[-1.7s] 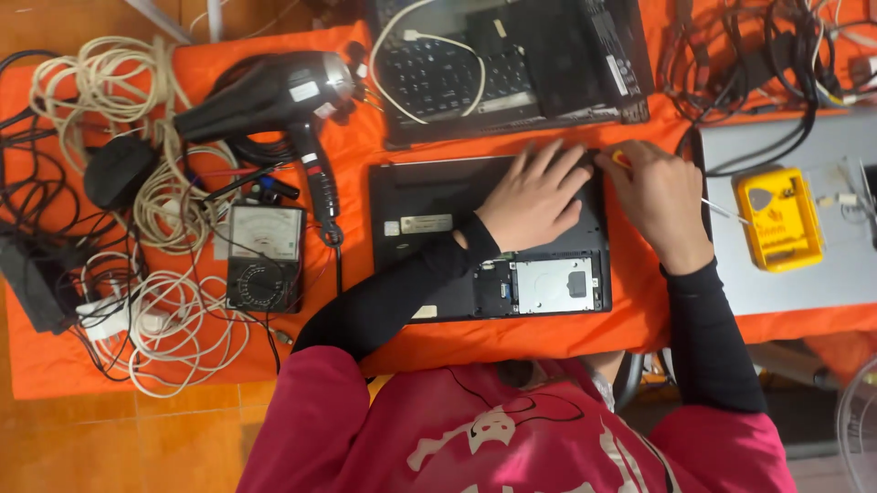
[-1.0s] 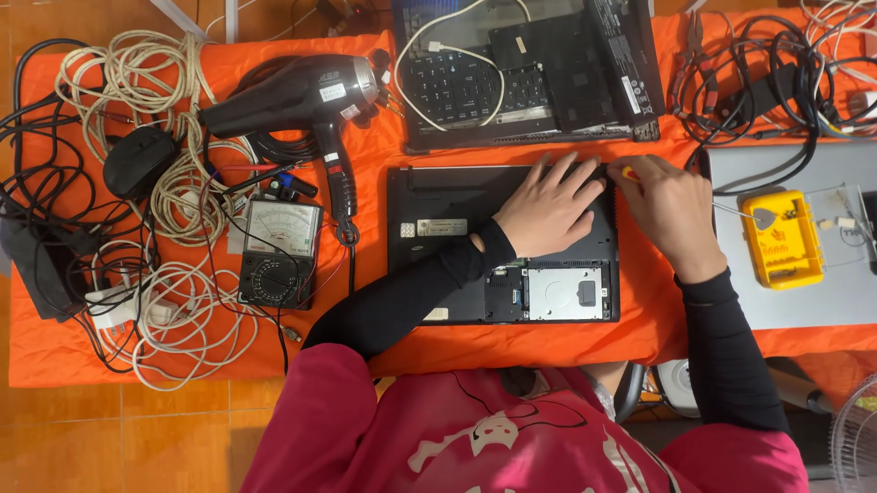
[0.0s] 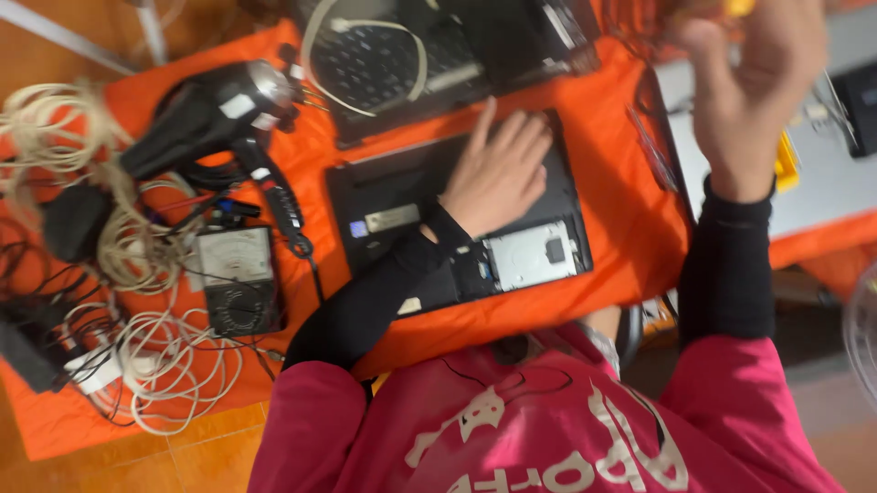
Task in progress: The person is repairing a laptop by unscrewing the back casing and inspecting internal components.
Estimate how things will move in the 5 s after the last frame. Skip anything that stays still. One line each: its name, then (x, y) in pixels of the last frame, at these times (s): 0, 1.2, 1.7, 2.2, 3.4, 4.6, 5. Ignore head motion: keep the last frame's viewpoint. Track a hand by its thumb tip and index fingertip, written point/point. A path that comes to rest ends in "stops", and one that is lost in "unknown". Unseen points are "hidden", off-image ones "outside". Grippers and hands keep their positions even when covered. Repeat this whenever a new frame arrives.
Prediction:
yellow and red screwdriver: (726, 8) (636, 64) (638, 58) (632, 55) (705, 36) (627, 75) (626, 77)
left hand: (541, 167)/(539, 130) (532, 168)/(534, 132) (536, 172)/(538, 135) (537, 175)/(537, 138) (524, 181)/(525, 143) stops
right hand: (690, 38)/(709, 25) (623, 66)/(626, 76) (628, 64)/(632, 65) (622, 57)/(635, 55) (714, 40)/(767, 10) (639, 66)/(660, 38) (643, 67)/(666, 41)

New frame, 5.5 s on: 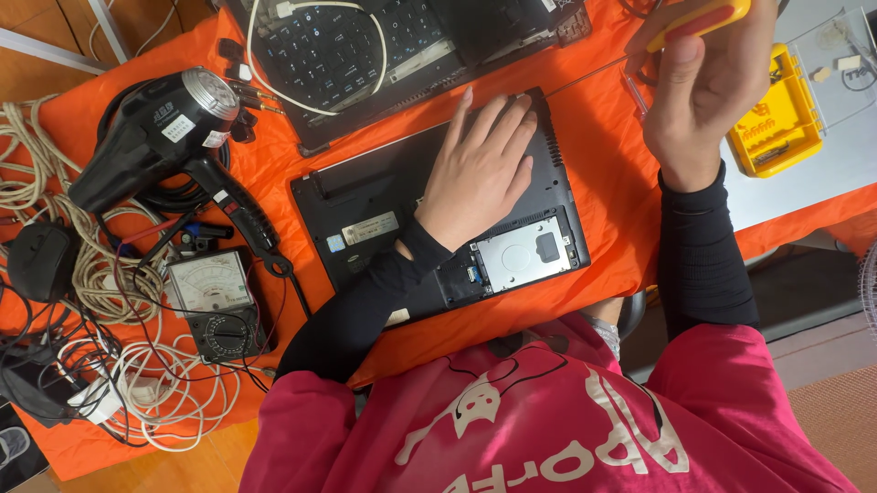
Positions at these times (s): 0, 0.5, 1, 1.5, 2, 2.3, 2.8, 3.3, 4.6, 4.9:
yellow and red screwdriver: (658, 40) (650, 51) (592, 41) (596, 63) (605, 75) (601, 57) (621, 35) hidden (606, 64) (618, 54)
right hand: (681, 42)/outside (664, 55)/(696, 0) (576, 50)/(619, 11) (597, 56)/(618, 22) (617, 51)/outside (623, 49)/outside (640, 29)/outside (592, 51)/(646, 2) (618, 62)/(644, 28) (596, 56)/(650, 23)

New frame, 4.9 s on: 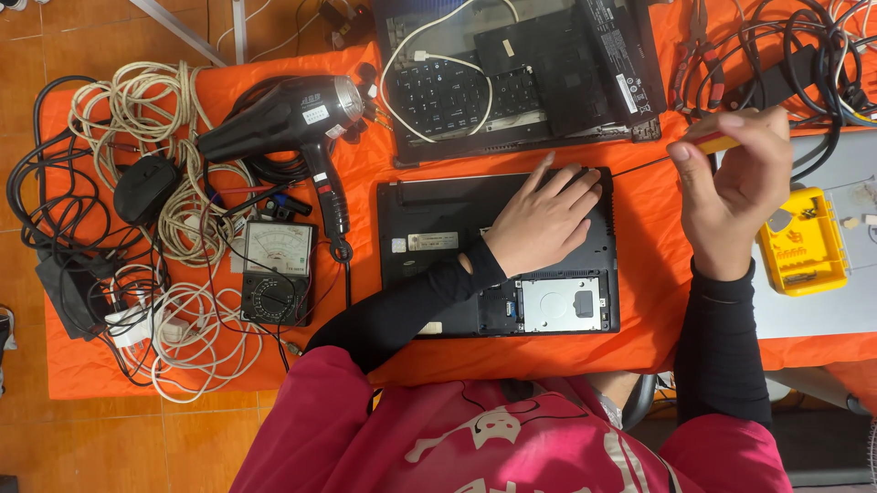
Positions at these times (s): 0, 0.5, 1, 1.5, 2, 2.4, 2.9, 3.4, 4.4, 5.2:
right hand: (670, 148)/(720, 132) (689, 144)/(720, 116) (706, 136)/(729, 107) (705, 136)/(729, 110) (705, 135)/(724, 104) (691, 143)/(715, 127) (702, 134)/(719, 115) (699, 135)/(718, 112) (695, 133)/(714, 116) (674, 131)/(705, 122)

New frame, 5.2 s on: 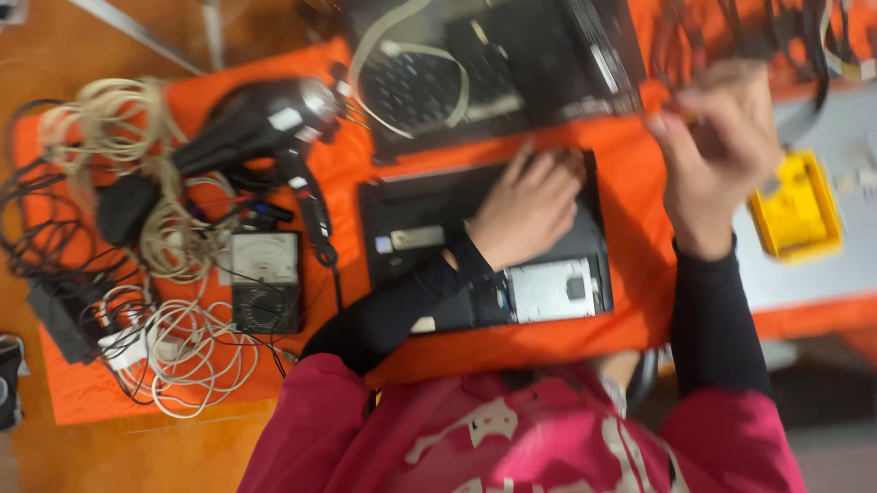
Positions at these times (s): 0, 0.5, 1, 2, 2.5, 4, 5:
yellow and red screwdriver: (666, 110) (666, 115) (682, 115) (673, 127) (672, 125) (670, 121) (677, 123)
right hand: (647, 109)/(679, 96) (644, 113)/(663, 112) (656, 112)/(688, 96) (675, 110)/(695, 92) (683, 108)/(695, 98) (678, 114)/(700, 81) (661, 115)/(684, 101)

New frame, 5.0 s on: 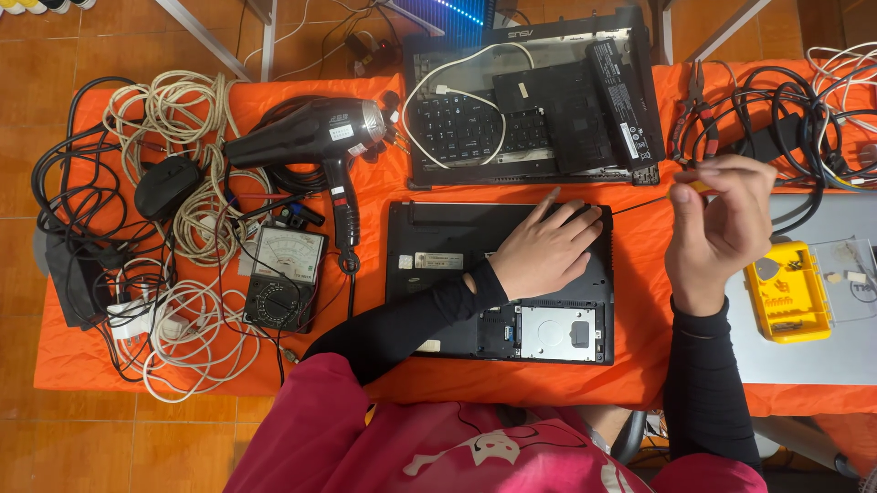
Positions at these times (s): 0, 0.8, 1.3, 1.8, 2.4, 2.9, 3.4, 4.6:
right hand: (677, 179)/(698, 170) (692, 181)/(697, 165) (686, 176)/(688, 160) (684, 182)/(706, 178) (688, 185)/(708, 183) (690, 182)/(715, 183) (710, 178)/(714, 179) (692, 187)/(714, 168)

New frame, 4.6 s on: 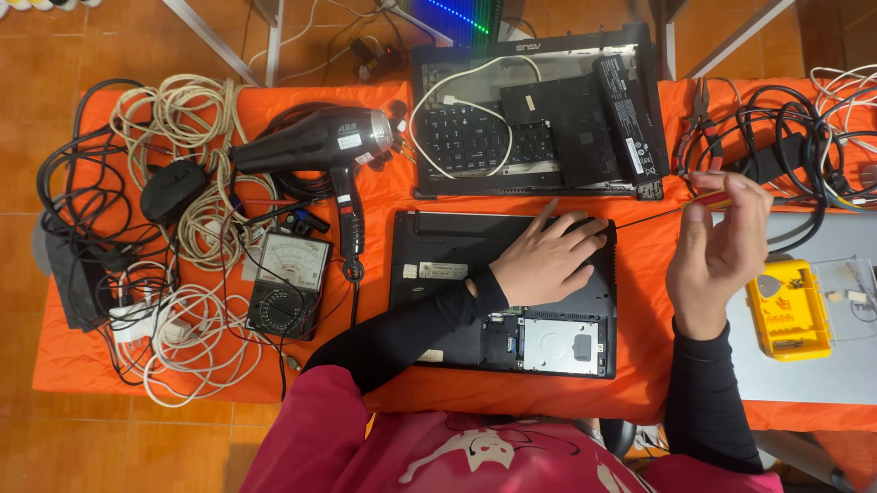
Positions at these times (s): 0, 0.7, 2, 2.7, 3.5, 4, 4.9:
yellow and red screwdriver: (695, 203) (693, 204) (696, 202) (761, 198) (767, 204) (762, 208) (762, 185)
left hand: (588, 271)/(598, 239) (589, 272)/(598, 240) (589, 269)/(598, 237) (600, 270)/(601, 230) (616, 257)/(589, 224) (610, 246)/(596, 225) (602, 248)/(595, 238)
right hand: (697, 200)/(719, 182) (704, 206)/(736, 175) (706, 198)/(724, 190) (787, 197)/(817, 191) (789, 202)/(826, 192) (784, 205)/(818, 194) (772, 191)/(802, 191)

